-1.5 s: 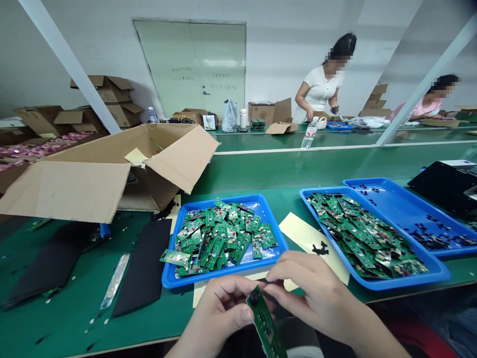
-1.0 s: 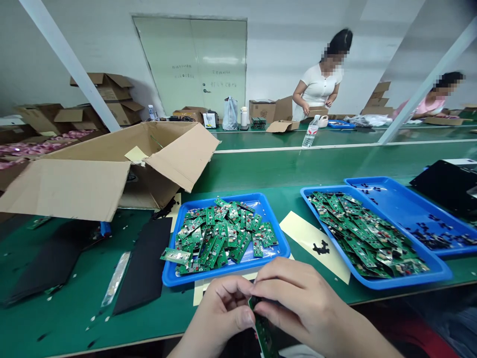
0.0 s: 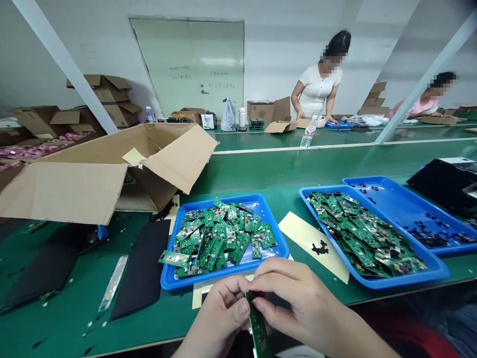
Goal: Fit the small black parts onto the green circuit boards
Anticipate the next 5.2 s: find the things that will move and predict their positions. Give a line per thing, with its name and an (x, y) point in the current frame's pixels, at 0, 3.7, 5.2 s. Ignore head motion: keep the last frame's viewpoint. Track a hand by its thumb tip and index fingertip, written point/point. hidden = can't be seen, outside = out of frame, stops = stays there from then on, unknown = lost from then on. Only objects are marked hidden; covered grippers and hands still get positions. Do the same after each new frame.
black foam sheet on yellow backing: hidden (246, 307) (245, 316)
left hand: (252, 303)/(258, 305) (204, 312)/(204, 296) (212, 303)/(210, 319)
right hand: (260, 295)/(243, 294) (285, 278)/(277, 274) (215, 302)/(211, 313)

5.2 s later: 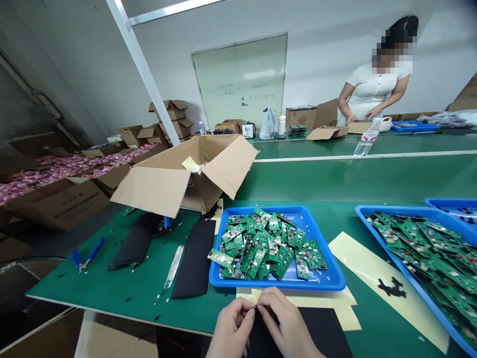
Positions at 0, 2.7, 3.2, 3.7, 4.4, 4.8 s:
green circuit board: hidden (254, 252) (265, 280) (295, 313) (306, 332) (306, 333)
thin black foam strip: hidden hidden hidden (322, 304) (313, 302) (312, 303)
black foam sheet on yellow backing: (298, 331) (288, 307) stops
left hand: (259, 306)/(255, 320) (256, 249)/(252, 242) (272, 260)/(275, 257) (306, 291)/(312, 296) (313, 300)/(326, 311) (316, 297)/(326, 319)

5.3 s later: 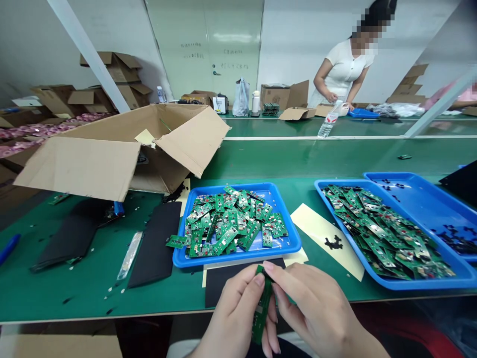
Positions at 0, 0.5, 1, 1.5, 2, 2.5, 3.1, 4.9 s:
green circuit board: (262, 304) (258, 298) (262, 303) (263, 303) (271, 312) (268, 285) (259, 273) (259, 279)
thin black foam strip: (267, 272) (265, 269) (270, 272) (275, 276) (332, 259) (298, 274) (286, 281) (283, 315)
left hand: (273, 268)/(282, 285) (263, 269)/(278, 266) (272, 266)/(283, 283) (270, 269)/(275, 314) (278, 282)/(284, 323) (271, 295)/(285, 270) (264, 280)/(266, 252) (245, 299)/(259, 292)
right hand: (278, 287)/(264, 267) (281, 289)/(264, 269) (280, 285)/(262, 267) (285, 283)/(266, 263) (298, 292)/(279, 291) (302, 297)/(285, 259) (295, 290)/(280, 300) (297, 318)/(264, 292)

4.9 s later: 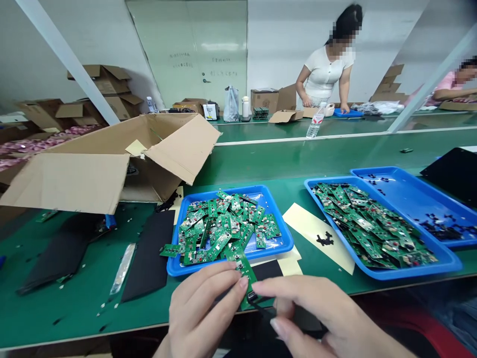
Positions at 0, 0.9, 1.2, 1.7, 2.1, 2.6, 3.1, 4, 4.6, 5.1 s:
green circuit board: (247, 280) (252, 301) (247, 287) (251, 282) (250, 279) (251, 305) (246, 313) (267, 290) (249, 278) (245, 278)
thin black foam strip: (267, 312) (261, 303) (281, 289) (286, 291) hidden hidden hidden (275, 270) (288, 318) (289, 332)
left hand: (233, 301)/(247, 293) (247, 314)/(257, 308) (251, 293)/(248, 273) (260, 303)/(259, 266) (250, 289)/(266, 269) (246, 269)/(259, 273) (260, 271)/(264, 308) (270, 287)/(288, 291) (236, 271)/(248, 266) (231, 280)/(245, 272)
right hand: (280, 315)/(248, 292) (262, 301)/(251, 306) (262, 285)/(253, 296) (263, 282)/(257, 290) (262, 282)/(258, 295) (269, 272)/(255, 284) (269, 273)/(262, 287) (286, 254)/(267, 255) (449, 247)/(431, 224) (262, 301)/(245, 280)

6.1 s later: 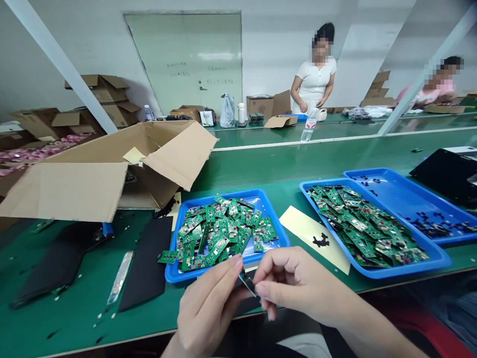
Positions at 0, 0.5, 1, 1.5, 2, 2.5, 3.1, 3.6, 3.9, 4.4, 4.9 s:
green circuit board: (247, 283) (248, 293) (247, 290) (246, 283) (252, 296) (252, 290) (248, 290) (254, 269) (294, 226) (351, 204) hidden
thin black foam strip: (261, 297) (255, 296) (276, 292) (279, 291) (281, 290) (283, 289) (277, 297) (279, 283) (315, 234) hidden hidden
left hand: (243, 287)/(246, 269) (260, 311)/(252, 279) (255, 302)/(250, 275) (244, 288)/(256, 260) (235, 280)/(251, 261) (235, 273)/(240, 268) (232, 267)/(243, 263) (238, 257)/(242, 249) (236, 255)/(236, 237) (198, 246)/(197, 241) (200, 244)/(205, 243)
right hand: (249, 296)/(260, 295) (257, 309)/(260, 314) (258, 289)/(256, 303) (259, 279)/(254, 295) (281, 239)/(274, 254) (266, 295)/(271, 274) (261, 297)/(264, 290) (262, 282)/(269, 271) (309, 227)/(310, 225) (350, 196)/(355, 193) (331, 217)/(333, 214)

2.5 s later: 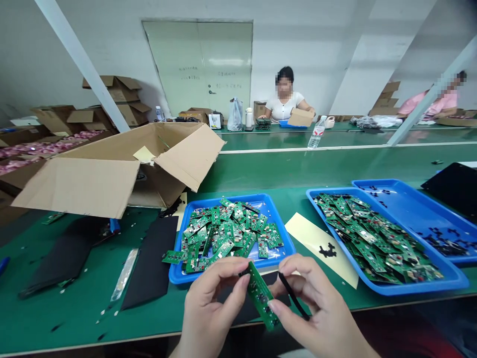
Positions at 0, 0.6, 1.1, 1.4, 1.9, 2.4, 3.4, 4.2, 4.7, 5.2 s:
green circuit board: (262, 296) (257, 296) (261, 274) (302, 233) (361, 214) hidden hidden hidden hidden hidden
green circuit board: hidden hidden hidden hidden hidden (206, 247) (239, 275) (248, 285) (232, 280) (243, 288)
thin black foam strip: (294, 297) (287, 306) (287, 291) (325, 243) hidden hidden (277, 289) (279, 301) (261, 274) (268, 312)
left hand: (245, 277)/(250, 272) (239, 271)/(252, 267) (245, 261)/(249, 253) (242, 259)/(244, 241) (204, 247)/(203, 242) (206, 245)/(211, 244) (241, 282)/(238, 266) (255, 299)/(255, 289) (240, 266)/(249, 267) (265, 292)/(256, 303)
right hand: (275, 302)/(282, 281) (270, 304)/(273, 297) (270, 289)/(277, 278) (318, 235)/(319, 233) (360, 206)/(365, 202) (341, 226)/(344, 223) (272, 262)/(270, 262) (261, 271)/(264, 260) (264, 274)/(256, 274) (272, 276)/(261, 271)

